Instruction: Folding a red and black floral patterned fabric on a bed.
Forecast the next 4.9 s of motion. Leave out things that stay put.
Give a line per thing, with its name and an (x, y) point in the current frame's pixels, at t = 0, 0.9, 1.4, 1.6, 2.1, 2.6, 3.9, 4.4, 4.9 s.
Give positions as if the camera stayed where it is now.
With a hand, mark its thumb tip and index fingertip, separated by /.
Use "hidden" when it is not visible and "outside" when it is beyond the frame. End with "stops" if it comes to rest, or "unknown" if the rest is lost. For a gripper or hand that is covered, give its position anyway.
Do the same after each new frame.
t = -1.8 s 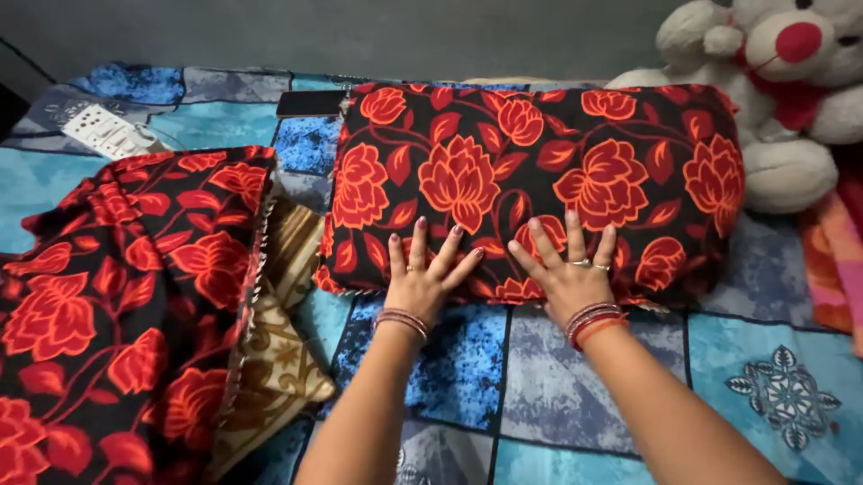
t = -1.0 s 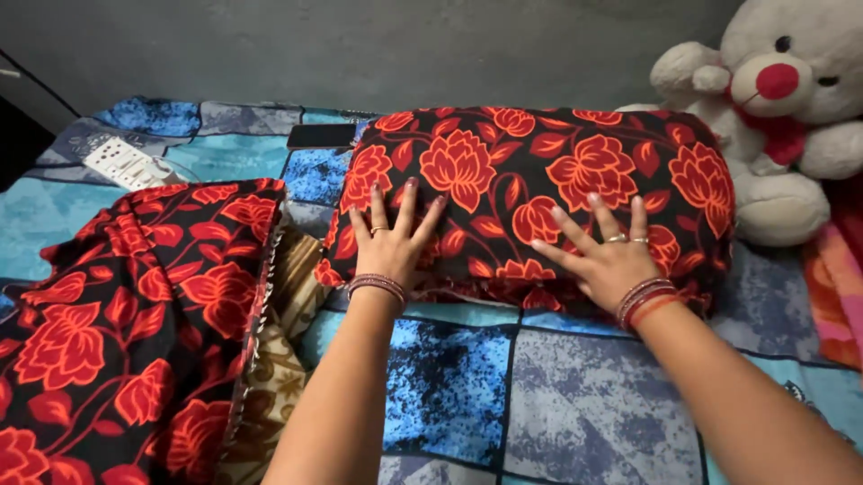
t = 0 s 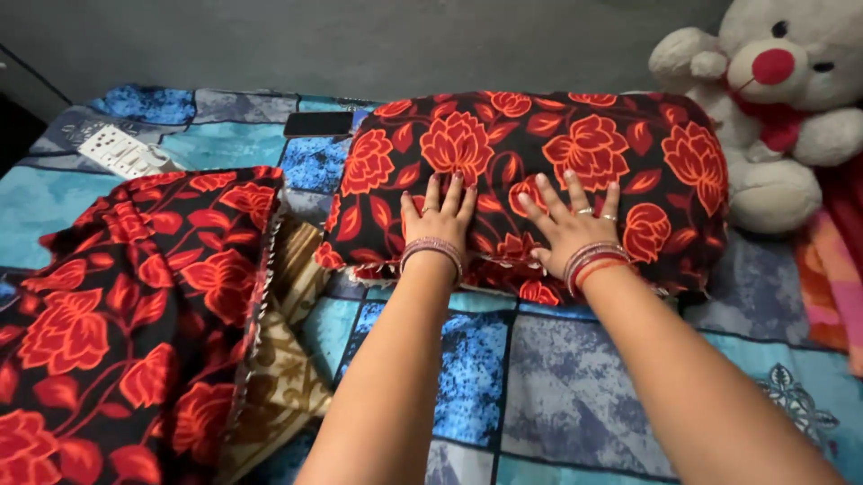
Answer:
flat brown cushion in red and black floral cover: (135, 330) (135, 330) (135, 330) (135, 330) (135, 330) (135, 330) (247, 388) (296, 383) (359, 382)
left hand: (471, 253)/(472, 186) (373, 294)/(344, 230) (223, 310)/(183, 248) (176, 331)/(134, 275) (102, 359)/(53, 312) (102, 359)/(44, 324) (204, 394)/(133, 366) (268, 381)/(257, 371) (366, 388)/(336, 379)
right hand: (532, 254)/(521, 197) (410, 318)/(438, 220) (280, 336)/(308, 236) (215, 351)/(238, 246) (134, 380)/(162, 280) (132, 379)/(171, 293) (273, 374)/(295, 323) (335, 370)/(320, 310) (409, 314)/(388, 294)

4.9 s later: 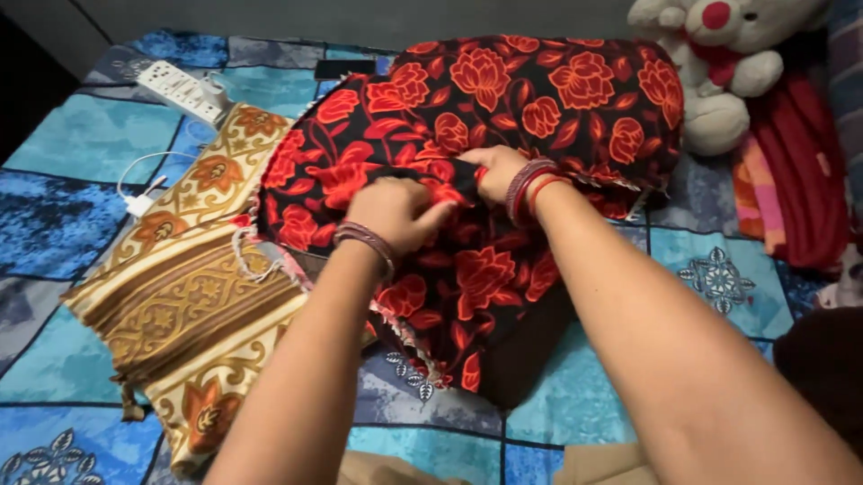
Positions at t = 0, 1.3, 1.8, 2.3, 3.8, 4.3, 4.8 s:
flat brown cushion in red and black floral cover: (425, 236) (539, 257) (540, 251) (555, 276) (567, 278) stops
left hand: (451, 209)/(424, 213) (490, 206)/(480, 175) (489, 250)/(487, 221) (493, 221)/(479, 209) (497, 243)/(483, 211) (496, 257)/(482, 222) (497, 242)/(483, 214)
right hand: (467, 180)/(449, 169) (564, 201)/(557, 170) (512, 257)/(529, 228) (538, 267)/(545, 268) (524, 247)/(531, 220) (501, 256)/(508, 224) (529, 235)/(547, 223)

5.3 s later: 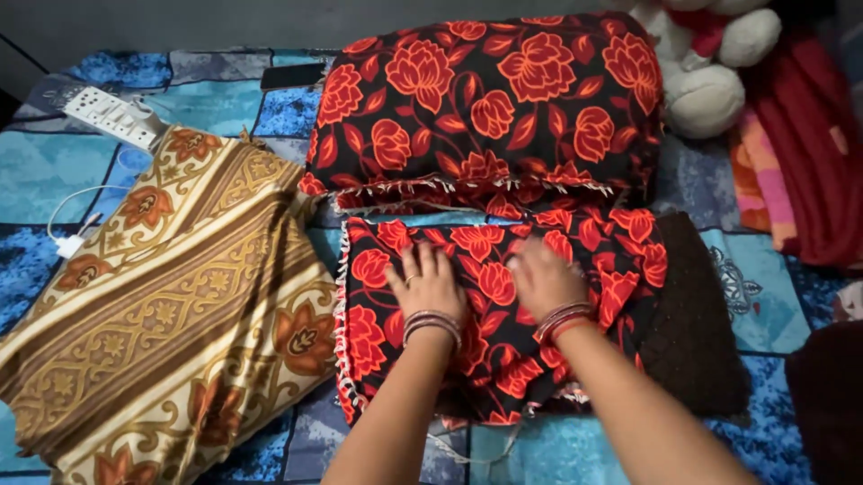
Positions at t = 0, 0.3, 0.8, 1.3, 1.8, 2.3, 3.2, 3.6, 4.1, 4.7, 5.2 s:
flat brown cushion in red and black floral cover: (529, 313) (517, 315) (526, 320) (511, 308) (527, 314) (527, 314) (527, 314) (520, 318) (520, 335) (534, 199) (512, 302)
left hand: (461, 281)/(444, 244) (551, 313)/(541, 267) (586, 350)/(578, 293) (577, 266)/(564, 231) (521, 272)/(504, 238) (479, 324)/(466, 281) (417, 298)/(400, 265) (443, 266)/(413, 207) (437, 303)/(404, 255) (403, 224)/(399, 187) (423, 398)/(412, 379)
right hand: (516, 263)/(521, 243) (595, 264)/(598, 238) (670, 255)/(712, 243) (640, 242)/(657, 201) (589, 271)/(605, 238) (494, 310)/(504, 267) (533, 286)/(554, 258) (514, 263)/(495, 207) (521, 280)/(517, 262) (554, 230)/(541, 214) (542, 395)/(521, 373)

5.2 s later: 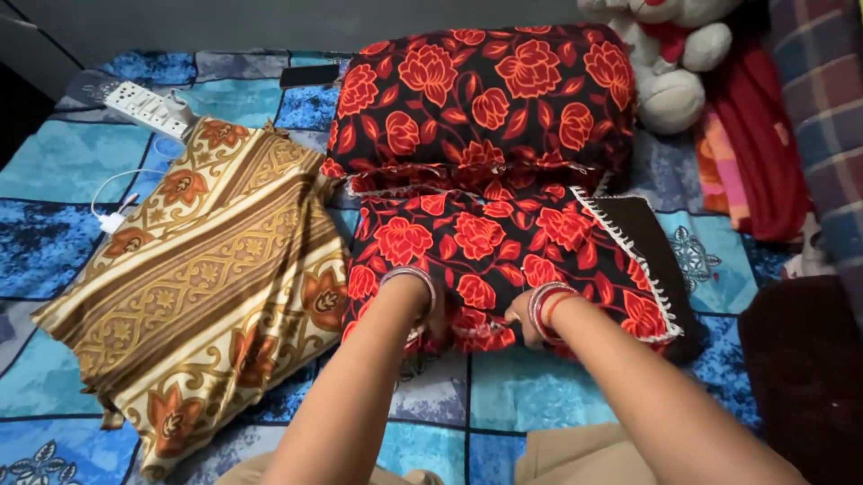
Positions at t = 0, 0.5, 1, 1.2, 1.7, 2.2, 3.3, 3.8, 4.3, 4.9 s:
flat brown cushion in red and black floral cover: (512, 267) (514, 281) (512, 283) (498, 283) (521, 263) stops
left hand: (437, 346)/(427, 333) (483, 278)/(458, 233) (515, 263)/(490, 226) (520, 267)/(502, 227) (438, 235)/(417, 196) (428, 250)/(405, 223) (428, 255)/(413, 223) stops
right hand: (539, 344)/(520, 329) (526, 274)/(534, 237) (561, 233)/(555, 220) (587, 224)/(585, 213) (480, 261)/(492, 230) (450, 221)/(471, 178) (447, 264)/(460, 231) (448, 248)/(454, 219) (440, 254)/(442, 226) (440, 250)/(442, 219)

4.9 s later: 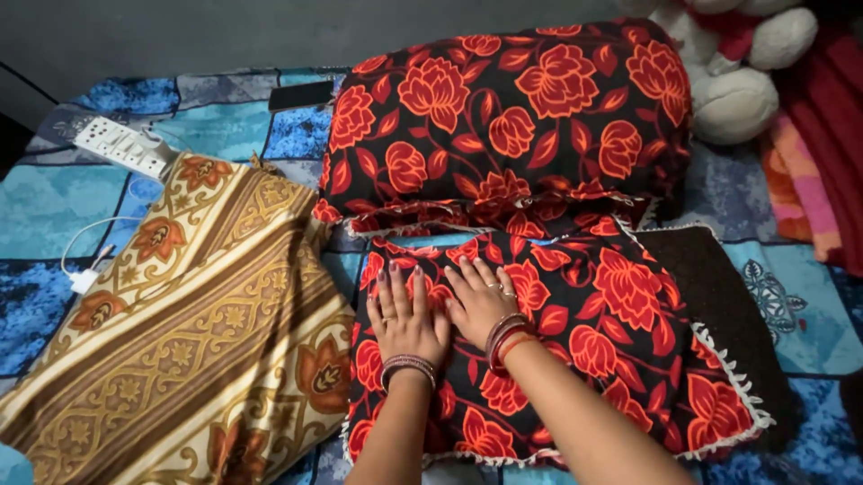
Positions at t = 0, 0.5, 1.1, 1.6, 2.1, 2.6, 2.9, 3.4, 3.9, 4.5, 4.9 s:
left hand: (437, 307)/(417, 270) (434, 313)/(421, 278) (480, 311)/(456, 275) (491, 293)/(473, 246) (486, 307)/(463, 264) (449, 303)/(424, 272) (442, 303)/(419, 271) (437, 295)/(413, 265) (425, 300)/(395, 273) (421, 308)/(395, 281) (505, 285)/(481, 243)
right hand: (451, 301)/(452, 262) (467, 306)/(477, 268) (491, 318)/(489, 281) (520, 312)/(525, 274) (511, 316)/(519, 279) (480, 311)/(487, 273) (461, 308)/(471, 263) (458, 301)/(462, 265) (456, 298)/(462, 253) (468, 346)/(477, 298) (522, 288)/(537, 242)

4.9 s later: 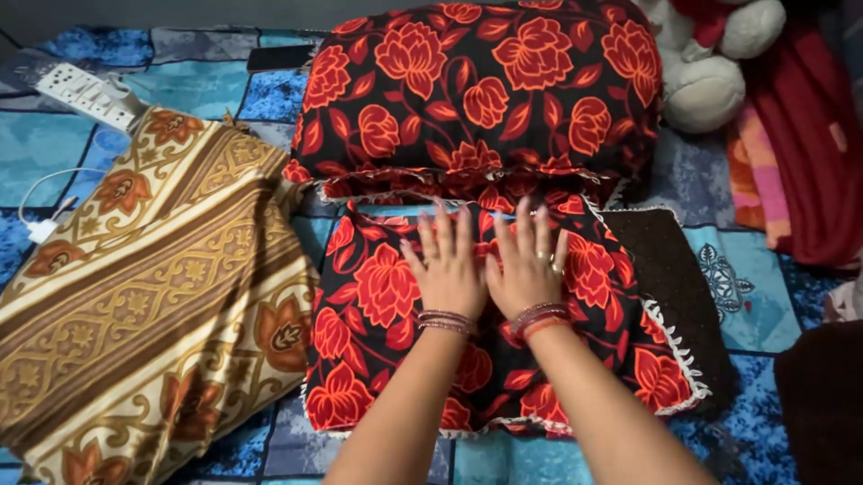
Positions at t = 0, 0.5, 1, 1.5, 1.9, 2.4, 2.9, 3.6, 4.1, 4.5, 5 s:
left hand: (475, 255)/(454, 211) (489, 272)/(474, 239) (525, 265)/(512, 221) (432, 260)/(415, 224) (385, 250)/(362, 221) (427, 230)/(405, 181) (427, 263)/(403, 221) (400, 269)/(381, 242) (396, 275)/(378, 248) (472, 265)/(457, 222) (466, 282)/(450, 247)
right hand: (492, 259)/(509, 214) (577, 237)/(572, 221) (546, 235)/(567, 187) (464, 270)/(474, 231) (434, 250)/(449, 203) (458, 252)/(472, 205) (450, 258)/(478, 216) (416, 293)/(416, 254) (444, 299)/(443, 261) (485, 246)/(502, 198) (479, 284)/(484, 248)

